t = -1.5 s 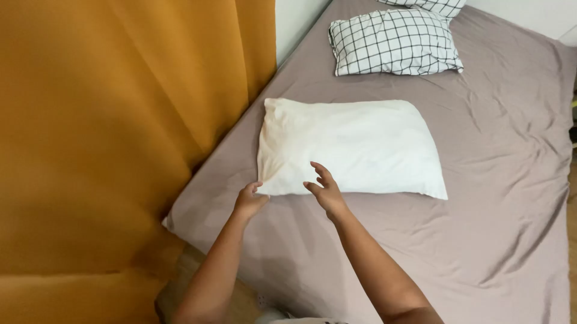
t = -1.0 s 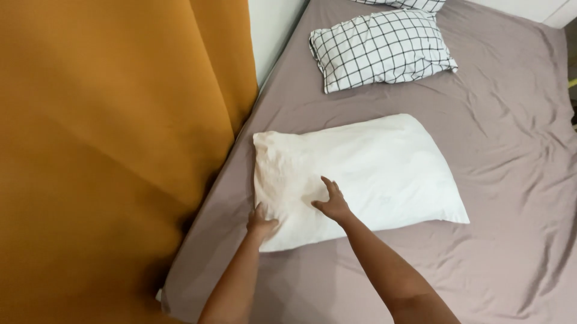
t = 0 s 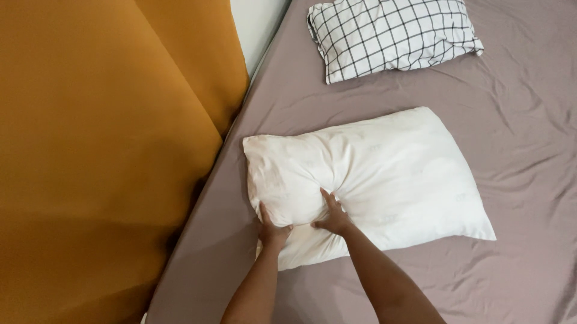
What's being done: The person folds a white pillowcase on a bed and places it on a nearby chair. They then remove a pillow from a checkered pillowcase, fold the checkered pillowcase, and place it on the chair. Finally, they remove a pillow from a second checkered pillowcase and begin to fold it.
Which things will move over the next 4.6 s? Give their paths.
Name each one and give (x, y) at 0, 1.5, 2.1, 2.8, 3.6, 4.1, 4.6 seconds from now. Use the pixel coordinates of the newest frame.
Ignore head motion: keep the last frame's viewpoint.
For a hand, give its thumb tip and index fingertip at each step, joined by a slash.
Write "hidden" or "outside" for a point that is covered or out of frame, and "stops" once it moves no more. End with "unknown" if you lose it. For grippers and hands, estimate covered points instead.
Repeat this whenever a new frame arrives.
white pillowcase: (368, 186) (411, 277) (397, 232) (415, 237) (441, 223) (428, 253) (445, 273)
white pillow with green logos: (368, 186) (411, 277) (390, 238) (411, 240) (410, 245) (391, 269) (408, 294)
left hand: (292, 227)/(259, 203) (386, 297)/(380, 247) (409, 287)/(401, 243) (394, 223)/(370, 180) (348, 243)/(373, 226) (401, 202)/(396, 170) (446, 238)/(455, 207)
right hand: (311, 228)/(323, 190) (389, 295)/(405, 236) (405, 230)/(413, 234) (444, 230)/(454, 238) (477, 213)/(500, 210) (453, 248)/(471, 241) (448, 260)/(461, 245)

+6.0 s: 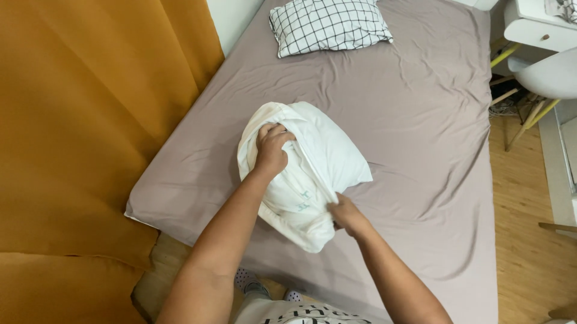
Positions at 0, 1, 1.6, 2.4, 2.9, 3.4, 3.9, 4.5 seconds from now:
white pillowcase: (323, 153) (316, 150) (316, 145) (314, 138) (309, 132) (334, 144) (314, 133) (334, 152)
white pillow with green logos: (290, 184) (272, 165) (270, 165) (300, 190) (302, 200) (313, 214) (295, 210) (285, 195)
left hand: (279, 151)/(294, 139) (280, 189)/(290, 187) (244, 163)/(249, 162) (298, 211)/(307, 214) (280, 169)/(257, 156) (306, 178)/(299, 166) (252, 173)/(243, 164) (247, 150)/(248, 131)
right hand: (328, 205)/(325, 199) (319, 183)/(313, 174) (345, 193)/(345, 178) (349, 152)/(345, 145) (338, 155)/(329, 145) (312, 155)/(300, 128) (321, 151)/(318, 142) (331, 211)/(341, 203)

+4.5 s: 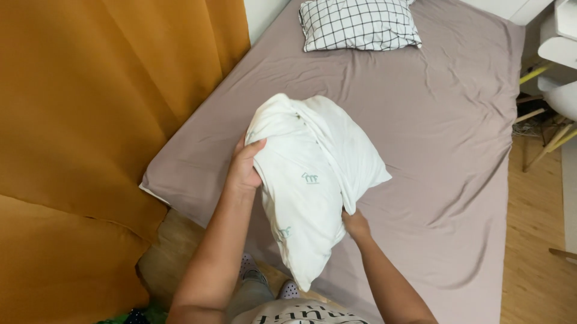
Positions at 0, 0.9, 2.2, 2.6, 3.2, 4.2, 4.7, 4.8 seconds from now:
white pillowcase: (347, 151) (354, 151) (352, 161) (366, 156) (360, 153) (365, 134) (327, 134) (327, 136)
white pillow with green logos: (298, 189) (234, 186) (261, 177) (260, 175) (251, 191) (275, 202) (252, 199) (251, 198)
left hand: (265, 141)/(267, 121) (261, 177)/(265, 162) (231, 148)/(236, 138) (224, 148)/(228, 132) (285, 193)/(282, 157) (272, 157)/(278, 147) (287, 233)/(287, 211) (281, 242)/(283, 211)
right hand: (338, 209)/(349, 203) (304, 160)/(307, 150) (358, 184)/(356, 173) (375, 136)/(375, 126) (335, 173)/(345, 162) (387, 174)/(393, 169) (309, 183)/(318, 171) (317, 195)/(326, 187)

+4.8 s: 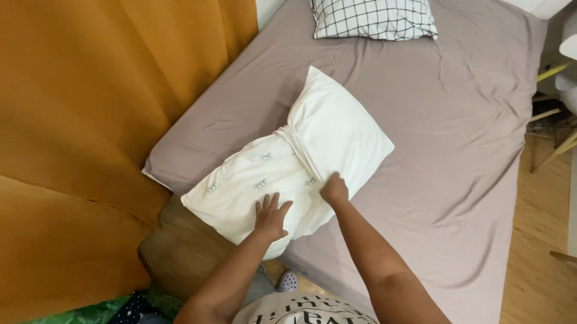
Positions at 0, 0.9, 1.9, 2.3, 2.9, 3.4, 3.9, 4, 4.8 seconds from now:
white pillowcase: (338, 128) (355, 157) (379, 180) (369, 158) (401, 119) (390, 119) (377, 136) (382, 138) (402, 162)
white pillow with green logos: (257, 189) (268, 168) (257, 190) (249, 181) (281, 189) (276, 184) (260, 199) (254, 197) (296, 224)
left hand: (285, 234)/(289, 203) (255, 153)/(256, 137) (315, 193)/(323, 167) (302, 162)/(307, 144) (304, 151)/(318, 131) (268, 143)/(278, 128) (332, 170)/(318, 132) (335, 153)/(325, 132) (349, 222)/(347, 199)
right hand: (324, 189)/(333, 180) (364, 137)/(365, 122) (335, 133)/(329, 133) (332, 177)/(356, 162) (380, 155)/(387, 149) (409, 140)/(409, 125) (353, 160)/(345, 144) (348, 164)/(340, 150) (436, 164)/(455, 151)

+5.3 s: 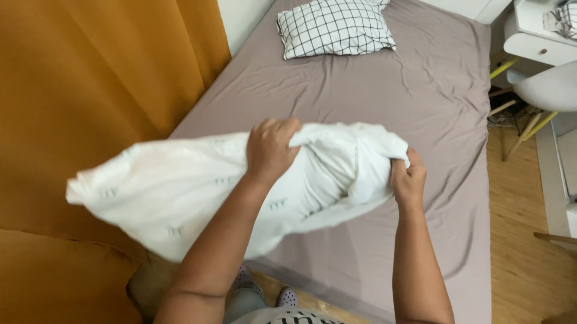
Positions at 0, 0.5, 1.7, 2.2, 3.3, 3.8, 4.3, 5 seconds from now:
white pillowcase: (365, 167) (323, 186) (323, 181) (328, 187) (334, 153) (394, 154) (347, 168) (345, 164)
white pillow with green logos: (216, 191) (230, 173) (220, 183) (211, 190) (227, 198) (233, 206) (218, 189) (243, 188)
left hand: (298, 145)/(296, 132) (260, 182)/(261, 172) (267, 184)/(270, 179) (240, 180)/(243, 175) (270, 199)/(273, 174) (281, 223)/(284, 206) (269, 164)/(264, 155) (280, 224)/(286, 210)
right hand: (395, 154)/(391, 151) (350, 191)/(343, 196) (352, 171)/(340, 168) (362, 175)/(352, 173) (324, 163)/(329, 132) (418, 127)/(432, 102) (317, 216)/(329, 169) (360, 192)/(355, 179)

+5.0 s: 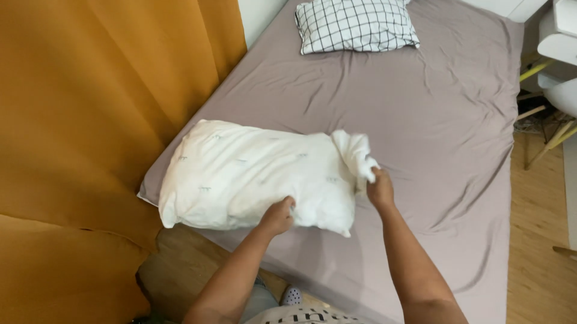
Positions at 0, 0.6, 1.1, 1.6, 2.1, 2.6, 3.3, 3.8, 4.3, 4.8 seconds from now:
white pillowcase: (356, 156) (343, 183) (328, 183) (340, 181) (329, 180) (308, 197) (317, 167) (306, 199) (320, 196) (340, 180)
white pillow with green logos: (257, 178) (248, 202) stops
left hand: (289, 215)/(295, 201) (303, 169)/(309, 170) (288, 164)/(302, 162) (285, 174)/(287, 161) (311, 202)/(280, 153) (274, 155)/(295, 156) (183, 162)/(196, 155) (265, 172)/(269, 162) (300, 198)/(302, 185) (277, 163)/(279, 171)
right hand: (371, 184)/(366, 172) (298, 224)/(297, 199) (348, 190)/(382, 170) (401, 159)/(401, 156) (348, 157)/(345, 158) (326, 165)/(336, 149) (456, 140)/(452, 132) (366, 144)/(353, 139) (401, 133)/(383, 128) (457, 110)/(448, 101)

